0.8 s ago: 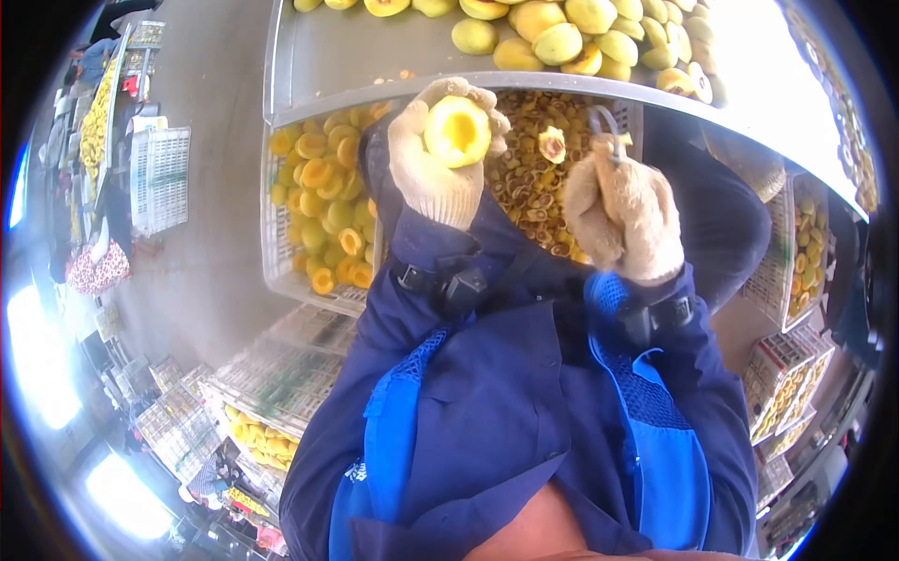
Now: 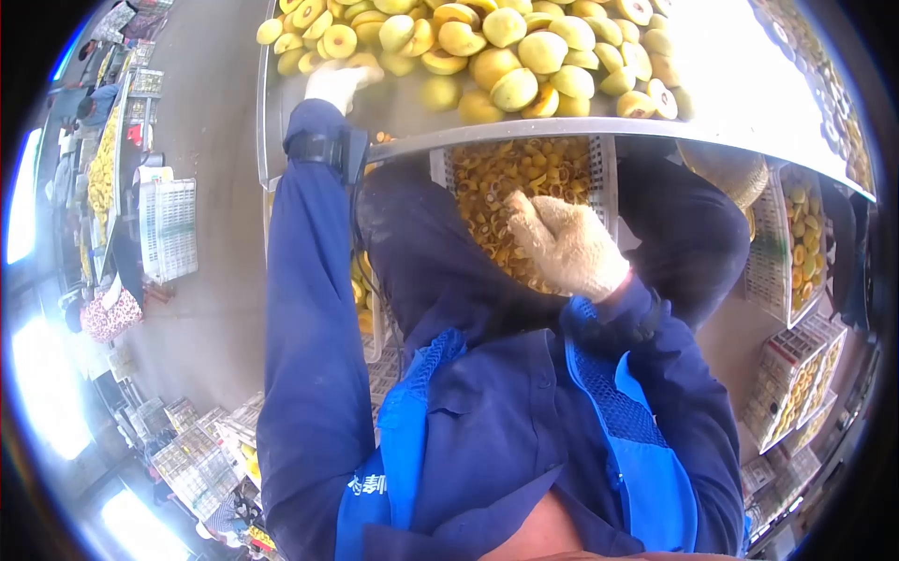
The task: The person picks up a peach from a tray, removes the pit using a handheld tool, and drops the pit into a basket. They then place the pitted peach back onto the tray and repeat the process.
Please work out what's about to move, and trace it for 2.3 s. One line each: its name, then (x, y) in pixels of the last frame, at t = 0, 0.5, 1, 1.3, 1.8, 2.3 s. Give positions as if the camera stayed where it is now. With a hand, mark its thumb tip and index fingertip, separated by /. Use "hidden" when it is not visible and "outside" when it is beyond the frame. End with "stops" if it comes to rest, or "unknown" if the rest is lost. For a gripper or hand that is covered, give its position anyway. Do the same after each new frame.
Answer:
metal loop pitting tool: (511, 208) (476, 165) (488, 149) (537, 157) (471, 200) (464, 226)
yellow peach half: (364, 67) (428, 151) (471, 174) (463, 164) (457, 201) (460, 208)
left hand: (376, 73)/(363, 71) (457, 195)/(418, 106) (448, 139)/(475, 148) (414, 164)/(436, 143) (425, 173)/(455, 159) (430, 189)/(452, 165)
right hand: (513, 217)/(525, 229) (478, 191)/(471, 214) (496, 162)/(488, 198) (533, 180)/(513, 218) (476, 229)/(473, 256) (471, 240)/(471, 287)

